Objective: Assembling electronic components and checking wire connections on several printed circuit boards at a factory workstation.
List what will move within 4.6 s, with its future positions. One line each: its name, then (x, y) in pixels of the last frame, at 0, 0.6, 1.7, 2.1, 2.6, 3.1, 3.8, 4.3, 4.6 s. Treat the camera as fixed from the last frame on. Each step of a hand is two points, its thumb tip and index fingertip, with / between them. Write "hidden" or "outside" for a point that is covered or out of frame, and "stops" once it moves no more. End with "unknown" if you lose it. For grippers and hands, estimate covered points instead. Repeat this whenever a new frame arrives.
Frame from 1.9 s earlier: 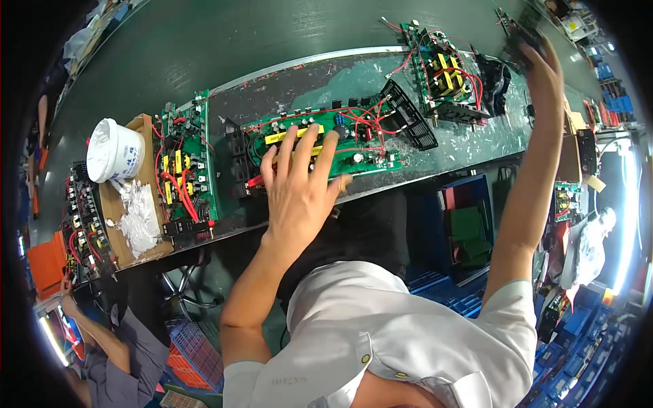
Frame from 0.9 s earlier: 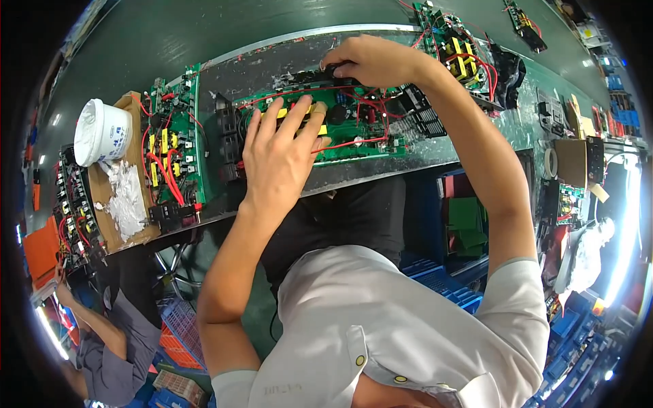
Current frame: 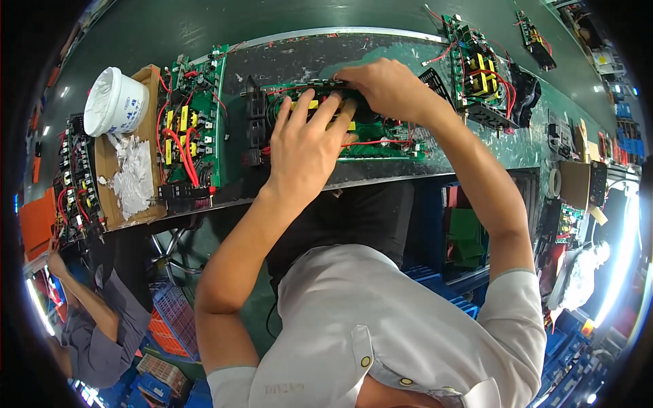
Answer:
flat perforated dark plate: (332, 84) (419, 25) (355, 77) (398, 38) (349, 123) (338, 125) (334, 120) (342, 120) (337, 122)
left hand: (349, 134)/(351, 107) (346, 139)/(350, 102) (339, 133)/(345, 114) (314, 118)/(315, 94) (326, 154)/(318, 132) (318, 155)/(311, 139) (322, 146)/(314, 127) (324, 152)/(320, 131) (320, 153)/(319, 132)
right hand: (356, 87)/(341, 78) (423, 28)/(420, 17) (377, 86)/(365, 77) (427, 89)/(426, 72) (372, 152)/(377, 134) (359, 148)/(362, 130) (359, 146)/(356, 121) (360, 145)/(360, 124) (358, 149)/(360, 127)

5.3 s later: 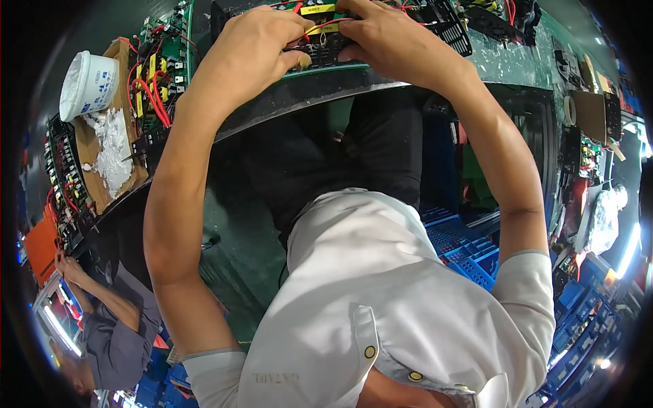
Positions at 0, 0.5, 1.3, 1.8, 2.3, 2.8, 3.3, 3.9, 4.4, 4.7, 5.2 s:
green circuit board with black end panels: (329, 31) (350, 28) (323, 27) hidden outside stops
flat perforated dark plate: (324, 51) (545, 22) (563, 59) (557, 57) (551, 56) stops
green circuit board with fan and loose red wires: hidden hidden hidden hidden hidden hidden hidden hidden outside (322, 36) (333, 31)
green circuit board with socket panel: (490, 10) (490, 10) (490, 10) outside outside outside outside outside (485, 38) (497, 34) (497, 34)
left hand: (305, 59)/(286, 41) (212, 34)/(194, 13) (224, 46)/(227, 18) unknown
right hand: (347, 53)/(345, 36) (548, 25)/(542, 9) (565, 58)/(579, 61) (508, 54)/(521, 44) (480, 36)/(507, 30) (455, 35)/(486, 21) (456, 31)/(486, 20) (482, 46)/(499, 36) (506, 103)/(526, 80) (468, 42)/(483, 17) (473, 56)/(478, 37)

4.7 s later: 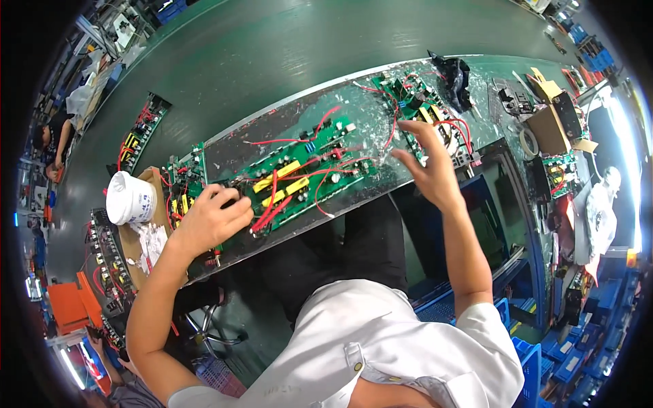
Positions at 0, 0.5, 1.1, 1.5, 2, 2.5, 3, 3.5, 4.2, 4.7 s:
black vented end panel with socket: (515, 100) (515, 100) (513, 99) (510, 92) (382, 132) (158, 97) (140, 102) (194, 119) (146, 74) (296, 130)
left hand: (238, 221)/(246, 214) (318, 281)/(321, 264) (318, 280)/(315, 269) (319, 280)/(320, 268) (323, 209)/(304, 143) (123, 109)/(140, 72) (109, 104)/(119, 79) (163, 117)/(174, 87) (108, 80)/(124, 45) (294, 118)/(288, 96)
right hand: (396, 154)/(401, 126) (405, 161)/(405, 143) (499, 101)/(511, 101) (497, 92)/(509, 93) (379, 157)/(388, 110) (245, 250)/(227, 217) (260, 291)/(251, 305) (259, 258)/(238, 237) (261, 302)/(245, 325) (325, 168)/(336, 121)

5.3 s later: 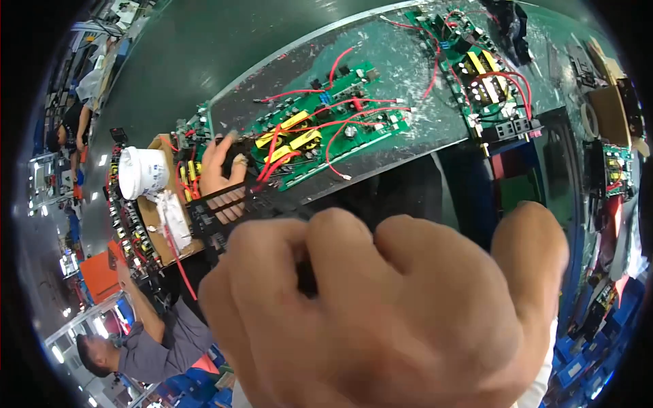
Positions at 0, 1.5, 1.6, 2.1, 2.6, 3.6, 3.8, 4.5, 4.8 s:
black vented end panel with socket: (245, 216) (412, 66) (410, 68) (422, 61) (436, 51) (425, 67) (401, 73) (390, 51) (384, 60)
left hand: (238, 158)/(230, 134) (355, 122)/(359, 95) (351, 117)/(356, 96) (376, 174)/(384, 141) (480, 396)/(542, 327) (356, 80)/(359, 71) (357, 77)/(358, 70) (355, 70)/(358, 58) (358, 75)/(362, 61)
right hand: (329, 286)/(324, 270) (430, 85)/(421, 71) (420, 87)/(416, 69) (424, 82)/(427, 58) (423, 71)/(437, 44) (431, 95)/(435, 76) (405, 92)/(404, 69) (401, 83)/(395, 37) (394, 90)/(385, 46)

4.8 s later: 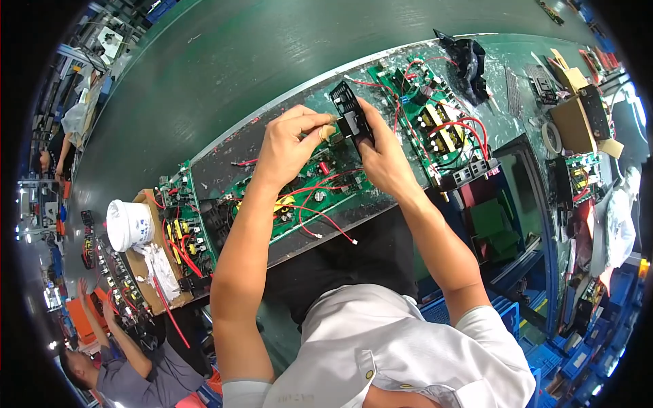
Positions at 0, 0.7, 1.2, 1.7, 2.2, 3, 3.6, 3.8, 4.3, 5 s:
left hand: (328, 131)/(331, 117) (329, 128)/(333, 119) (336, 128)/(338, 120) (231, 166)/(234, 158) (321, 134)/(333, 120) (328, 146)/(335, 135) (303, 194)/(311, 169) (308, 179)/(304, 170) (296, 217)/(291, 206) (334, 278)/(337, 267)
right hand: (362, 143)/(353, 100) (367, 147)/(360, 98) (366, 145)/(357, 97) (370, 140)/(354, 99) (358, 136)/(350, 100) (359, 142)/(353, 99) (371, 195)/(381, 169) (337, 227)/(334, 212) (329, 226)/(320, 215) (347, 182)/(351, 175)

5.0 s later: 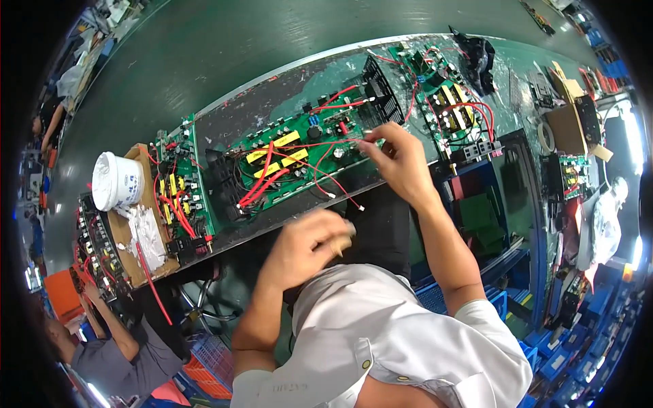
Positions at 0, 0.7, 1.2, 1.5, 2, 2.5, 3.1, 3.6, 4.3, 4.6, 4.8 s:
black vented end panel with socket: (383, 92) (383, 92) (383, 92) (383, 92) (383, 92) (383, 92) (377, 100) (375, 102) (373, 107) (372, 101) (368, 100)
left hand: (344, 243)/(348, 231) (301, 197)/(306, 186) (365, 134)/(370, 93) (373, 130)/(378, 107) (385, 139)/(385, 134) (362, 123)/(367, 112) (348, 101)/(346, 91) (349, 105)/(347, 95) (345, 105)/(346, 96) (349, 107)/(352, 93) (353, 109)/(355, 96)
right hand: (364, 147)/(368, 142) (345, 145)/(331, 145) (372, 117)/(369, 114) (395, 115)/(386, 104) (405, 132)/(398, 135) (375, 117)/(374, 122) (374, 117)/(371, 85) (372, 121)/(369, 89) (368, 120)/(373, 84) (355, 107)/(360, 100) (362, 100)/(365, 99)

